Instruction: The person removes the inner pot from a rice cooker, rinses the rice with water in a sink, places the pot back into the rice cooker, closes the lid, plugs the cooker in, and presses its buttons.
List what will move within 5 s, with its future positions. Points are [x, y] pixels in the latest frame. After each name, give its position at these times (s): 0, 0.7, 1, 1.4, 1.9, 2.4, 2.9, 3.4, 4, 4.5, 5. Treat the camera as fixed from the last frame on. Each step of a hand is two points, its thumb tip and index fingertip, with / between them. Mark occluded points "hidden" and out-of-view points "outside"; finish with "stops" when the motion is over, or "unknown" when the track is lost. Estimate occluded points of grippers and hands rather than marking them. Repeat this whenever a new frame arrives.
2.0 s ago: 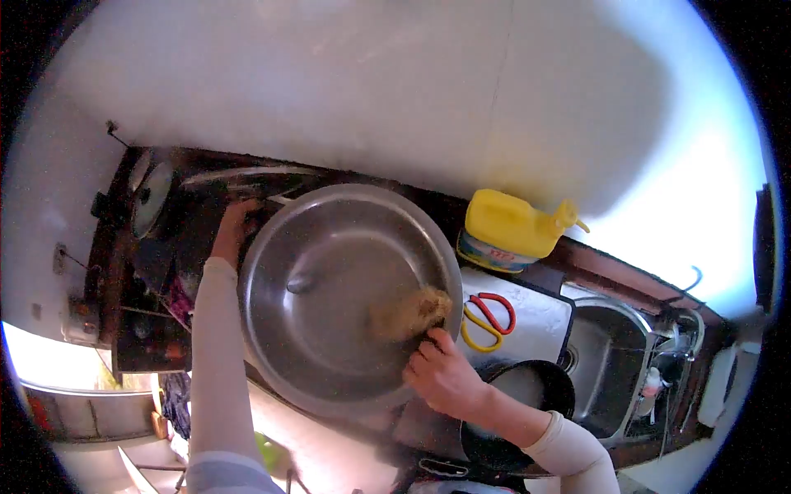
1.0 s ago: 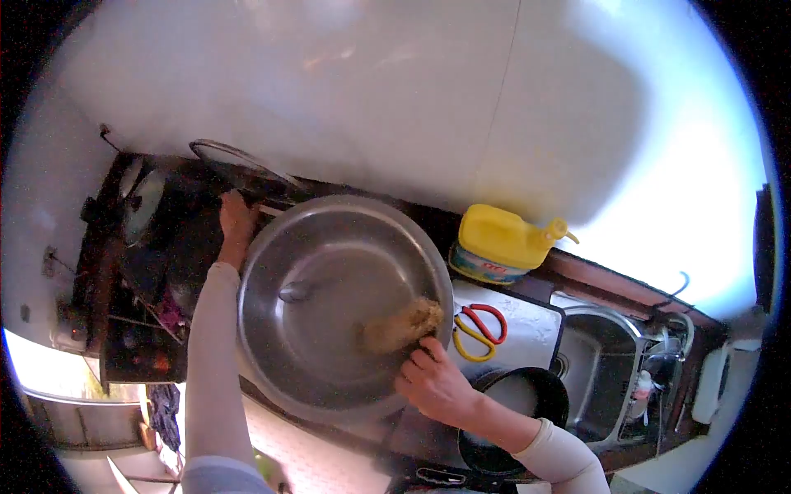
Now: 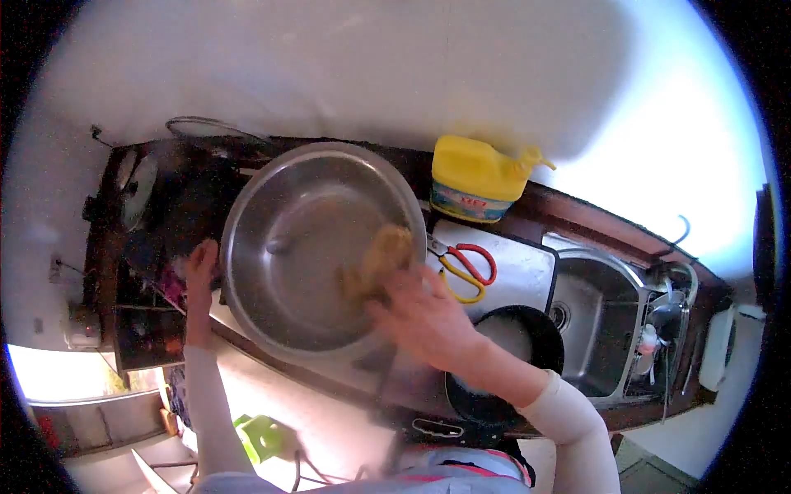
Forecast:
black inner pot with rice: [504, 364] [508, 366] [512, 364] [620, 361] [649, 369] [651, 384] [649, 383] [655, 382] [647, 394] stops
left hand: [212, 247]/[209, 239] [472, 406]/[456, 389] [476, 412]/[468, 389] [583, 410]/[584, 407] [622, 408]/[618, 390] [628, 414]/[622, 396] [629, 413]/[623, 392] [630, 410]/[625, 390] [625, 424]/[621, 407] [623, 427]/[620, 409] [628, 423]/[625, 401]
right hand: [402, 324]/[388, 304] [586, 371]/[594, 356] [629, 389]/[633, 377] [662, 325]/[676, 305] [666, 337]/[664, 325] [666, 389]/[662, 373] [667, 384]/[663, 369] [674, 385]/[673, 372] [663, 395]/[663, 378] [679, 399]/[680, 395] [643, 390]/[641, 377]

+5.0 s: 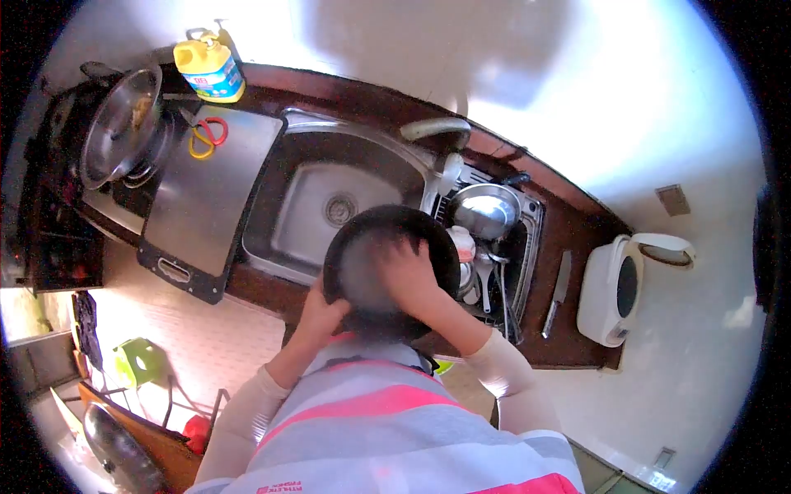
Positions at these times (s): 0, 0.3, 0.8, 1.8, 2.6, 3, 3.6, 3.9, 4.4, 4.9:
black inner pot with rice: [391, 272] [393, 265] [390, 261] [383, 257] [374, 247] [368, 205] [381, 178] [388, 175] stops
left hand: [347, 303]/[344, 271] [349, 300]/[349, 269] [348, 292]/[341, 256] [343, 286]/[330, 252] [339, 272]/[328, 239] [333, 231]/[325, 211] [346, 206]/[341, 191] [353, 201]/[351, 189] stops
right hand: [388, 270]/[379, 248] [395, 308]/[384, 292] [427, 285]/[420, 279] [404, 273]/[399, 270] [404, 243]/[394, 237] [449, 201]/[447, 202] [453, 191]/[453, 195] [454, 188]/[452, 192] stops

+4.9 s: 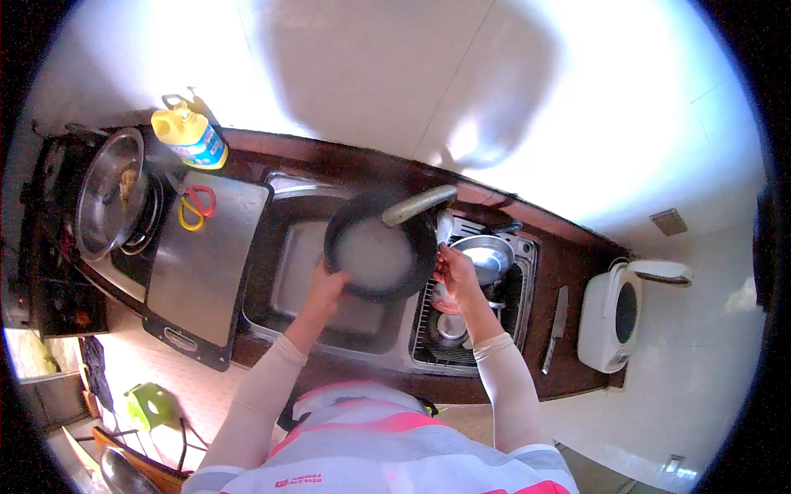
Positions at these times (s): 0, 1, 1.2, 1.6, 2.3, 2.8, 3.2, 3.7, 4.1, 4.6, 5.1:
black inner pot with rice: [381, 245] [128, 433] [112, 446] [83, 443] hidden hidden hidden [15, 232] hidden hidden hidden
small domed metal lid: hidden hidden hidden [46, 166] [46, 166] [46, 166] [44, 169] [47, 165] [47, 170] [33, 168] [20, 200]
left hand: [349, 278]/[341, 256] [193, 435]/[184, 417] [174, 451]/[165, 437] [129, 456]/[126, 446] [49, 362]/[50, 358] [29, 300]/[29, 298] [29, 272]/[29, 269] [33, 265]/[32, 261] [22, 245]/[24, 244] [17, 245]/[17, 246] [24, 264]/[24, 265]
right hand: [444, 251]/[441, 249] [331, 359]/[331, 360] [249, 375]/[252, 374] [94, 397]/[91, 394] [26, 300]/[24, 299] [15, 233]/[15, 231] [49, 165]/[52, 160] [51, 158]/[53, 152] [58, 159]/[60, 156] [44, 164]/[43, 160] [46, 180]/[43, 176]

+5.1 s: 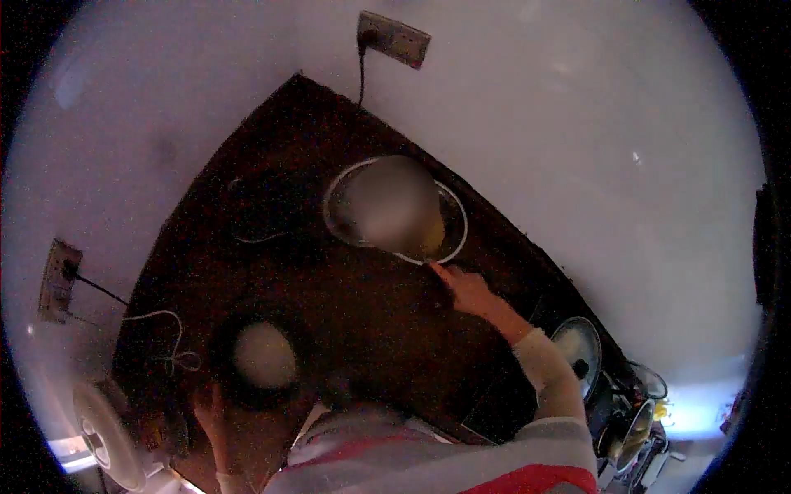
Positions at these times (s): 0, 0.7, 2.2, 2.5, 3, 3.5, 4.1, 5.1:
black inner pot with rice: [260, 359] [259, 404] [307, 438] [329, 413] [335, 411] [363, 375] [409, 294] [406, 330]
metal ladle with black handle: [431, 266] [429, 288] [415, 309] [416, 318] [417, 305] [454, 277] [486, 297] [507, 254]
left hand: [216, 387]/[206, 376] [259, 419]/[260, 414] [298, 416]/[291, 395] [308, 405]/[308, 397] [315, 400]/[308, 383] [343, 380]/[343, 368] [373, 314]/[360, 296] [364, 345]/[350, 338]
right hand: [455, 292]/[438, 260] [434, 302]/[438, 296] [429, 316]/[429, 313] [421, 323]/[425, 315] [429, 310]/[429, 307] [466, 291]/[467, 286] [512, 370]/[514, 367] [519, 282]/[518, 279]

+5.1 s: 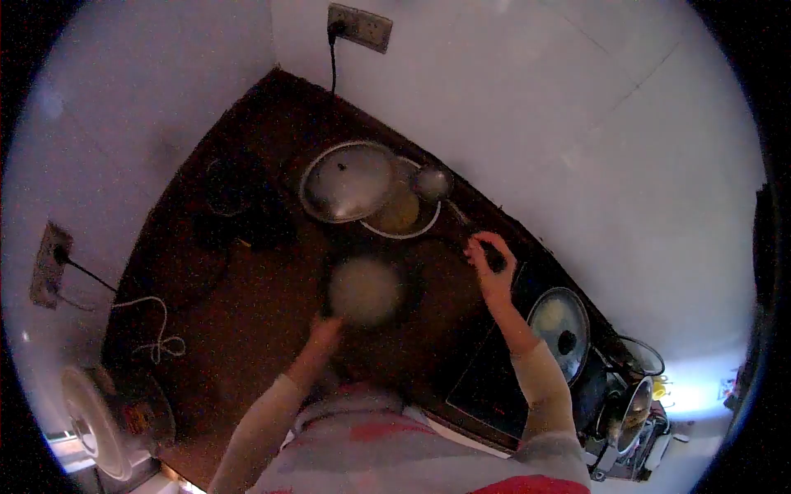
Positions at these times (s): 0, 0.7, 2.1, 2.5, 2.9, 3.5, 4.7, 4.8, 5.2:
black inner pot with rice: [367, 290] [349, 390] outside outside outside [682, 449] [704, 390] [703, 387] [697, 385]
metal ladle with black handle: [459, 215] [425, 287] hidden hidden hidden hidden hidden hidden hidden
left hand: [340, 317]/[329, 312] [330, 425]/[320, 406] outside outside outside [680, 447]/[683, 439] [703, 391]/[705, 383] [701, 389]/[704, 381] [695, 387]/[699, 379]
right hand: [476, 245]/[476, 242] [427, 352]/[419, 340] outside outside outside [681, 455]/[681, 453] [705, 387]/[704, 384] [703, 385]/[702, 382] [697, 383]/[698, 378]

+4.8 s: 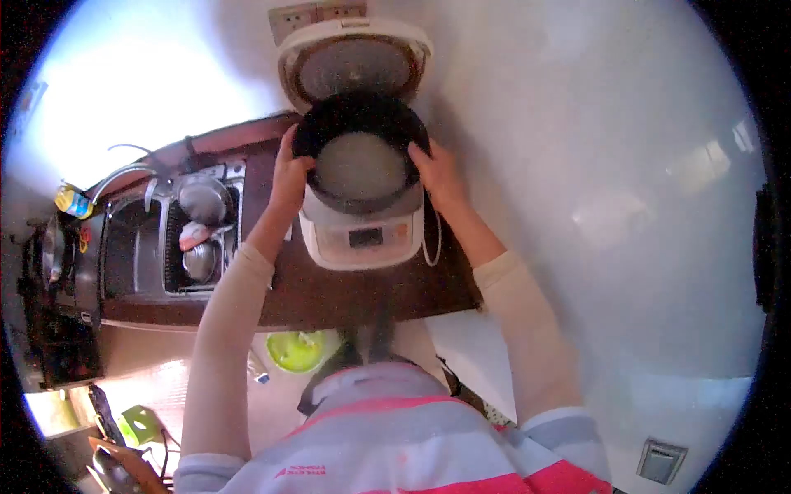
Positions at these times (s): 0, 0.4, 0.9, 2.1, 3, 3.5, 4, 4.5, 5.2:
black inner pot with rice: [361, 153] [357, 164] [358, 169] hidden hidden hidden hidden hidden hidden
white and pink rice cooker: [362, 220] [362, 220] [362, 220] [361, 182] stops
white power plug with cord: hidden hidden hidden [424, 140] [419, 118] [379, 44] [341, 29] stops
left hand: [312, 162]/[303, 127] [311, 174]/[301, 140] [307, 153]/[293, 132] [293, 165]/[288, 152] [413, 116]/[415, 118] [382, 56]/[382, 53] [346, 59]/[350, 60] [342, 55]/[347, 58] [339, 39]/[350, 56]
right hand: [411, 146]/[414, 141] [402, 163]/[416, 147] [425, 111]/[445, 96] [410, 198]/[428, 183] [450, 217]/[450, 217] [434, 163]/[433, 154] [347, 44]/[353, 41] [341, 36]/[350, 42] [346, 44]/[354, 44]

